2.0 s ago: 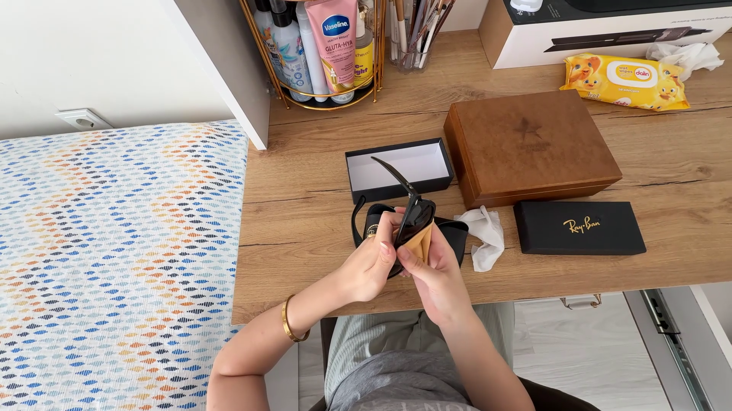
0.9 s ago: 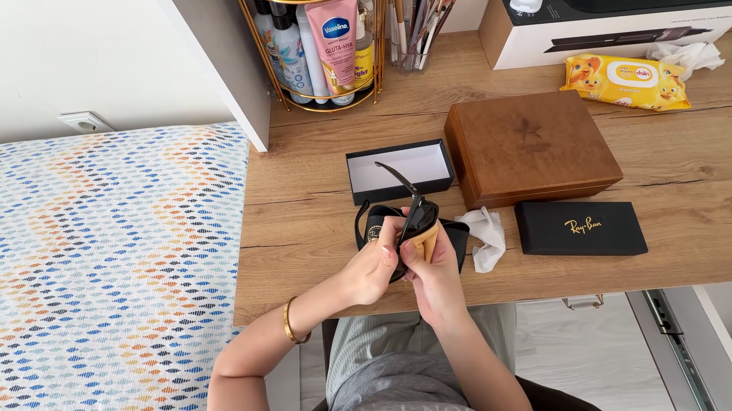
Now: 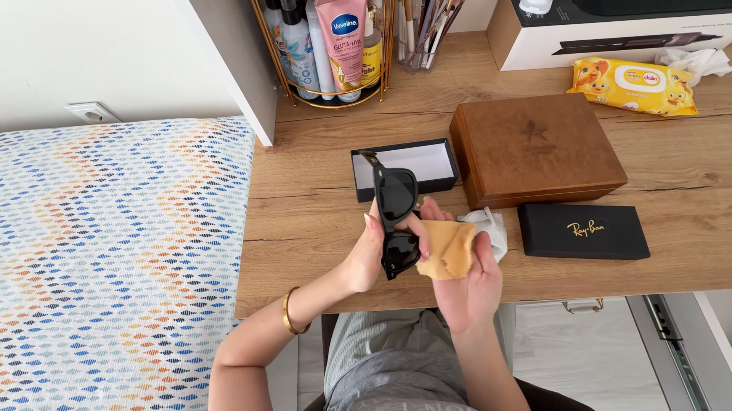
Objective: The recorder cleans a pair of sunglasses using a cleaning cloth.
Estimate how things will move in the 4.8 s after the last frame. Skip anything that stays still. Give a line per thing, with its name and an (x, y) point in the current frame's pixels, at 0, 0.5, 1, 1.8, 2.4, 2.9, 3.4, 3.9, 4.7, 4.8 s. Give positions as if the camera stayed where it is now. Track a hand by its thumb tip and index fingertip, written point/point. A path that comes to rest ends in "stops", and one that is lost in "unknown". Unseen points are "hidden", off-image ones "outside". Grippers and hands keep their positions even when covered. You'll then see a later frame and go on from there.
black sunglasses: (397, 221) (405, 217) (397, 213) (384, 213) (376, 208) (382, 214) stops
yellow cleaning cloth: (446, 249) (438, 267) (407, 250) (403, 247) (494, 258) (420, 267) (436, 268) (473, 248) (413, 251) (408, 245)
crumpled white wipe: (489, 229) (489, 229) (489, 229) (489, 229) (481, 223) (418, 230) (426, 230) (487, 224) stops
left hand: (362, 217)/(414, 203) (384, 226)/(416, 199) (379, 234)/(407, 200) (362, 229)/(408, 197) (346, 214)/(398, 181) (361, 226)/(406, 193) (353, 225)/(407, 206) (349, 216)/(405, 191) (357, 222)/(415, 203) (358, 222)/(411, 197)
right hand: (485, 231)/(444, 208) (453, 246)/(429, 205) (400, 247)/(417, 225) (403, 245)/(408, 225) (475, 242)/(494, 215) (426, 248)/(427, 234) (441, 249)/(442, 232) (479, 244)/(493, 214) (427, 240)/(434, 227) (408, 242)/(428, 228)

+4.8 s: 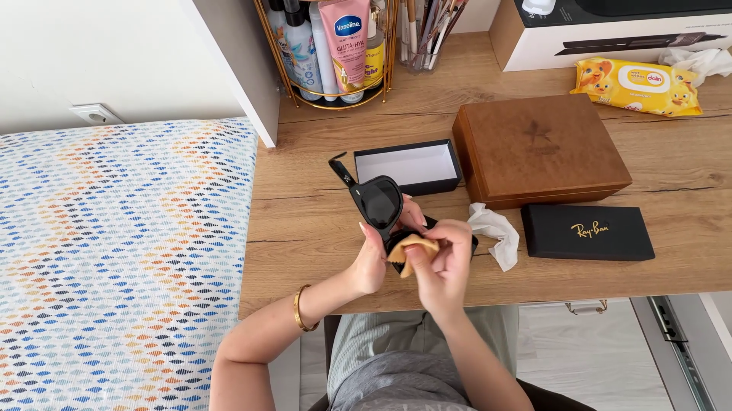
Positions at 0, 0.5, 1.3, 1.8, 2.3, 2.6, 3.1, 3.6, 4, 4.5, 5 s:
black sunglasses: (385, 218) (390, 221) (390, 221) (388, 222) (383, 221) (381, 218) (379, 217) (383, 219) (383, 216) (388, 221) (399, 231)
yellow cleaning cloth: (411, 251) (418, 245) (418, 249) (422, 252) (422, 253) (420, 248) (405, 263) (415, 246) (409, 262) (417, 246) (429, 249)
left hand: (361, 229)/(414, 203) (369, 233)/(419, 216) (368, 234)/(422, 219) (364, 231)/(419, 233) (351, 225)/(416, 231) (348, 223)/(414, 217) (344, 219)/(407, 200) (350, 218)/(412, 203) (350, 215)/(408, 201) (364, 227)/(418, 208) (388, 252)/(426, 221)
right hand: (410, 248)/(431, 234) (409, 236)/(437, 217) (407, 247)/(443, 219) (412, 241)/(439, 218) (413, 249)/(440, 223) (407, 245)/(439, 215) (391, 261)/(428, 226) (406, 239)/(438, 212) (397, 260)/(429, 229) (407, 238)/(442, 214) (428, 237)/(446, 217)

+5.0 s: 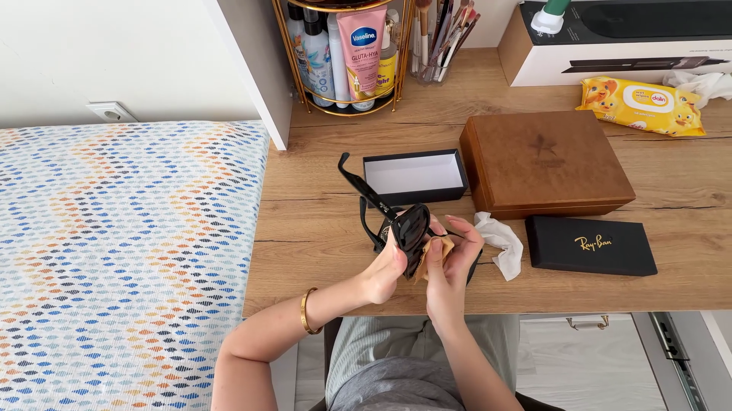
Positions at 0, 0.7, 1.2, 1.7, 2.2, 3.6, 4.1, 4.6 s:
black sunglasses: (408, 233) (440, 249) (441, 249) (442, 252) (428, 224) (433, 210) (431, 235) (430, 231)
yellow cleaning cloth: (436, 252) (452, 280) (462, 277) (493, 218) (462, 271) (435, 264) (439, 274) (443, 276)
left hand: (397, 252)/(434, 224) (446, 271)/(444, 227) (445, 273)/(443, 221) (438, 290)/(447, 255) (438, 273)/(440, 238) (415, 274)/(421, 262) (421, 281)/(445, 252) (432, 285)/(440, 272)
right hand: (435, 241)/(453, 222) (458, 252)/(464, 240) (473, 259)/(483, 252) (502, 203)/(529, 202) (486, 235)/(482, 223) (461, 241)/(449, 234) (464, 260)/(466, 268) (457, 261)/(457, 260)

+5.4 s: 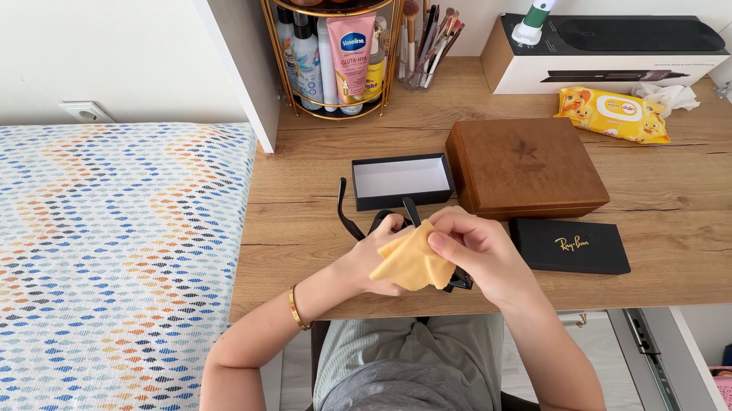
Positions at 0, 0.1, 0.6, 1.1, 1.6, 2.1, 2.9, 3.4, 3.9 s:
black sunglasses: (413, 219) (416, 223) (420, 241) (427, 233) (412, 231) (421, 245) (426, 261) (396, 251) (403, 249)
yellow cleaning cloth: (413, 259) (418, 262) (432, 275) (431, 265) (459, 207) (468, 196) (525, 222) (502, 248) (444, 284)
left hand: (413, 276)/(421, 267) (411, 276)/(415, 265) (427, 278)/(437, 255) (408, 267)/(427, 252) (424, 252)/(433, 250) (393, 225)/(413, 209) (364, 284)/(380, 305) (393, 280)/(405, 294) (421, 284)/(418, 286)
right hand: (435, 238)/(433, 245) (442, 244)/(438, 249) (455, 263)/(453, 265) (451, 269)/(460, 249) (478, 197)/(489, 193) (491, 186)/(499, 180) (541, 210)/(531, 189) (521, 242)/(501, 216) (445, 268)/(429, 257)

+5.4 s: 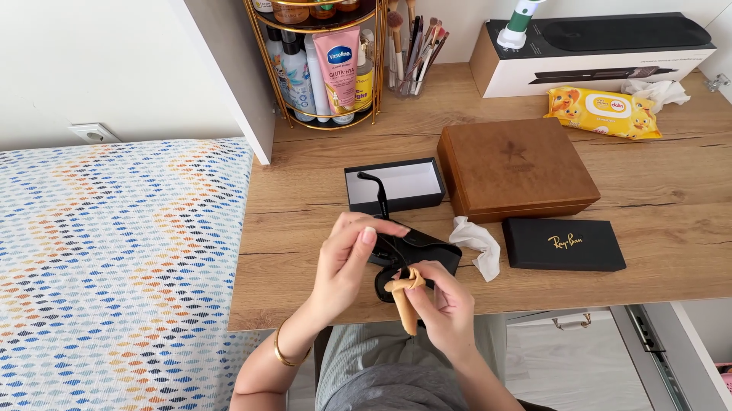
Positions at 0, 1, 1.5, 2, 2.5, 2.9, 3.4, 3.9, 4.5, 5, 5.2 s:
black sunglasses: (389, 253) (389, 227) (391, 231) (400, 250) (406, 265) (417, 276) stops
yellow cleaning cloth: (405, 295) (399, 286) (391, 303) (432, 277) (439, 268) (433, 274) (420, 271) (411, 273) (407, 268) stops
left hand: (377, 235)/(399, 229) (397, 252)/(408, 252) (390, 271)/(403, 281) (361, 302)/(383, 313) (387, 355)/(401, 362) (444, 397)/(447, 388) (412, 236)/(433, 215) (406, 217)/(429, 246) (399, 209)/(422, 239) (398, 210)/(419, 239) (395, 211)/(415, 236)
right hand: (410, 286)/(406, 272) (407, 278)/(404, 266) (388, 301)/(396, 291) (447, 273)/(440, 255) (455, 272)/(442, 253) (441, 258)/(434, 246) (426, 252)/(417, 245) (406, 260)/(407, 239) (420, 250)/(407, 246) (403, 257)/(401, 247) (411, 251)/(402, 245)

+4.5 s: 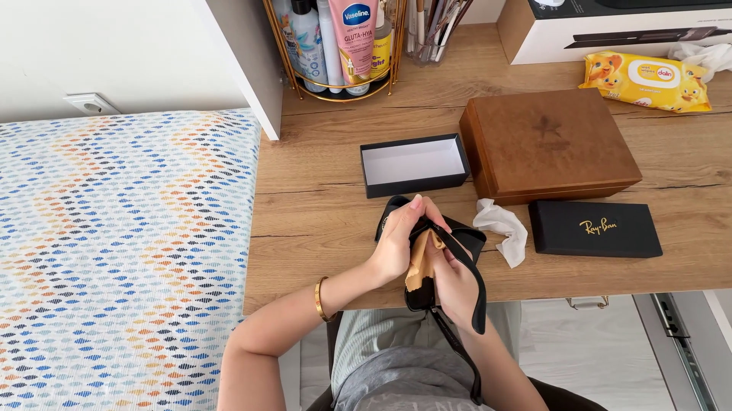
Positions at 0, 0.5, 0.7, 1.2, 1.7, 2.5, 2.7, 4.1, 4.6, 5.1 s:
black sunglasses: (428, 263) (430, 259) (428, 261) (430, 258) (431, 260) (425, 255) (426, 257) (403, 235) (403, 243) (404, 244)
yellow cleaning cloth: (420, 257) (419, 259) (415, 255) (419, 259) (419, 256) (413, 259) (415, 255) (442, 249) (423, 236) (423, 223)
left hand: (414, 196)/(438, 228) (413, 197)/(435, 228) (410, 198)/(430, 225) (406, 196)/(427, 224) (411, 204)/(430, 231) (400, 198)/(427, 229) (404, 200)/(429, 230) (350, 169)/(386, 196) (359, 180)/(397, 213) (363, 181)/(401, 211)
right hand: (434, 238)/(420, 233) (417, 245)/(414, 235) (424, 239)/(415, 233) (428, 245)/(420, 222) (423, 239)/(413, 233) (411, 249)/(408, 235) (414, 241)/(417, 208) (460, 242)/(439, 219) (416, 241)/(407, 215) (424, 221)/(424, 219)

